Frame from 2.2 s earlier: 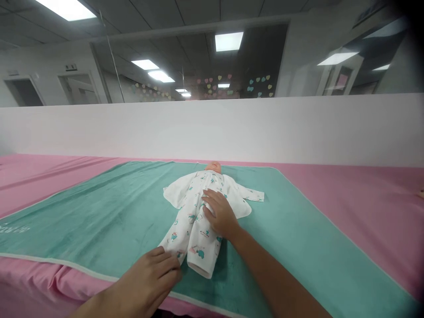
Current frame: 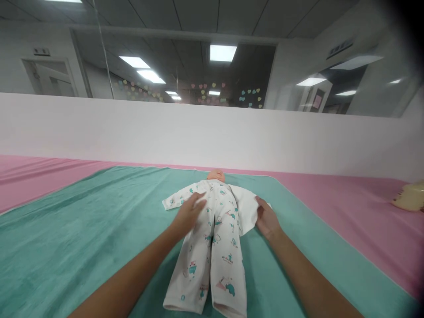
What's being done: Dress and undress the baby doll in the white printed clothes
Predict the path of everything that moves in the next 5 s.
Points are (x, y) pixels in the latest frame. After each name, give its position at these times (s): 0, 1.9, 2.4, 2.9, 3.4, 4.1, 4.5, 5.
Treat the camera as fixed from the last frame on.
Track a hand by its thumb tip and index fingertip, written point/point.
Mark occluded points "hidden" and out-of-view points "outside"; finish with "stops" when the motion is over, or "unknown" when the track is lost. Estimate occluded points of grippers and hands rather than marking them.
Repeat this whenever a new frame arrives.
white printed baby shirt: (217, 192) (218, 196) (217, 202) (217, 204) (219, 204) (219, 205) (217, 201) (215, 202)
left hand: (203, 202)/(205, 198) (207, 212)/(202, 198) (204, 210)/(206, 208) (167, 199)/(163, 205) (163, 196)/(159, 196) (212, 185)/(209, 186) (211, 176)/(206, 182) (214, 183)/(209, 187)
right hand: (256, 199)/(253, 200) (231, 211)/(233, 197) (238, 206)/(237, 205) (270, 204)/(271, 206) (273, 203)/(272, 198) (222, 186)/(226, 189) (223, 177)/(226, 182) (215, 179)/(216, 184)

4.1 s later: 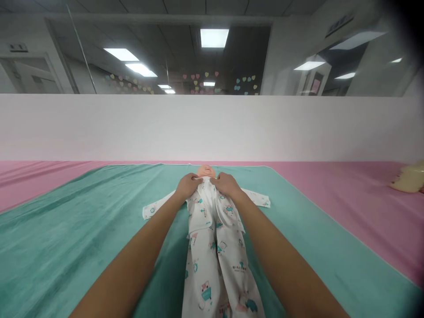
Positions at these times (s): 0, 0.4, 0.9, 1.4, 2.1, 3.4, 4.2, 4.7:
left hand: (201, 179)/(200, 180) (200, 169)/(195, 177) (203, 177)/(198, 182) (203, 176)/(203, 180) (204, 176)/(208, 176) (206, 178)/(210, 180) (207, 179)/(209, 180) (205, 177)/(205, 181)
right hand: (212, 179)/(217, 182) (214, 170)/(217, 175) (205, 172)/(206, 178) (206, 172)/(210, 179) (206, 174)/(210, 181) (210, 180)/(211, 182) (210, 180)/(211, 181) (206, 182)/(205, 183)

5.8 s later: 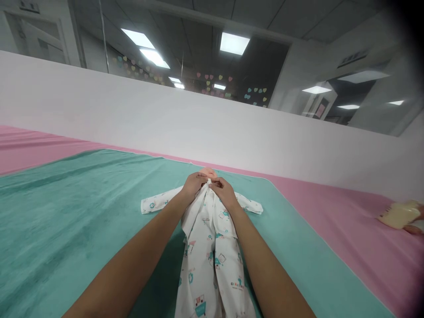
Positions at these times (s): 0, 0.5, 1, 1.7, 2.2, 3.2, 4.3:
left hand: (209, 180)/(207, 178) (208, 181)/(207, 177) (209, 181)/(208, 178) (205, 195)/(206, 192) (208, 193)/(206, 187) (216, 198)/(214, 196) (213, 195)/(212, 194)
right hand: (211, 185)/(211, 180) (211, 185)/(211, 182) (214, 185)/(210, 180) (211, 198)/(212, 194) (222, 191)/(220, 197) (219, 195)/(218, 196) (215, 198)/(215, 193)

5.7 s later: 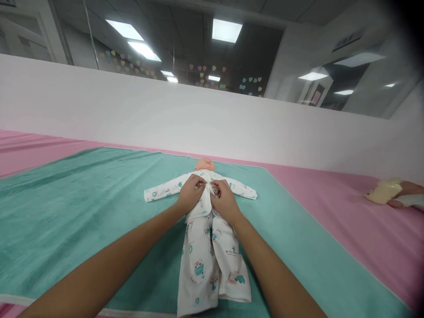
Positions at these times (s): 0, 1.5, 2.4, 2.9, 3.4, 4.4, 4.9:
left hand: (203, 185)/(206, 185) (207, 195)/(212, 192) (209, 192)/(209, 194) (207, 192)/(209, 192) (207, 195)/(209, 192) stops
right hand: (214, 194)/(211, 185) (215, 191)/(214, 194) (215, 191)/(212, 192) (214, 192)/(211, 192) (210, 201)/(208, 189) (212, 194)/(213, 191) (212, 194)/(212, 191)

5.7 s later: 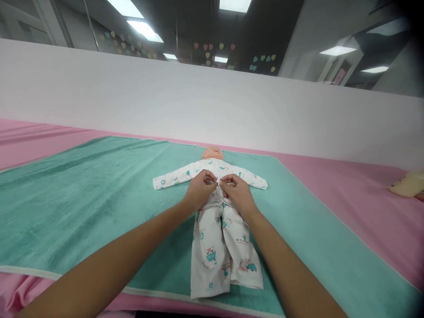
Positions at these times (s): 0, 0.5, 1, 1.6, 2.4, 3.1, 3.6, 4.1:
left hand: (215, 184)/(216, 181) (216, 184)/(214, 178) (216, 184)/(214, 177) (215, 186)/(219, 182) (209, 186)/(216, 186) (208, 185)/(219, 182) (209, 186)/(215, 188) (195, 210)/(200, 202)
right hand: (222, 183)/(222, 182) (222, 182)/(221, 182) (221, 184)/(221, 182) (221, 184)/(222, 182) (229, 187)/(219, 187) (231, 185)/(224, 184) (237, 182)/(231, 180) (239, 211)/(244, 209)

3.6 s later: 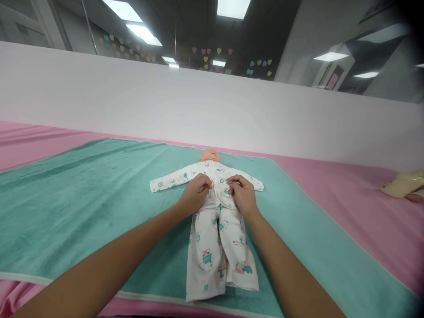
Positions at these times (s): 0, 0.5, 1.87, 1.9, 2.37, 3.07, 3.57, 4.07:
left hand: (206, 188)/(212, 191) (192, 213)/(197, 205) (191, 212)/(184, 214) (191, 212)/(184, 214) (194, 203)/(186, 213) (158, 179)/(154, 182) (160, 176)/(156, 170) (154, 173)/(148, 163)
right hand: (233, 184)/(228, 182) (236, 213)/(240, 211) (251, 218)/(247, 218) (251, 219)/(247, 218) (249, 219)/(248, 214) (262, 178)/(263, 185) (261, 180)/(261, 181) (268, 182)/(272, 173)

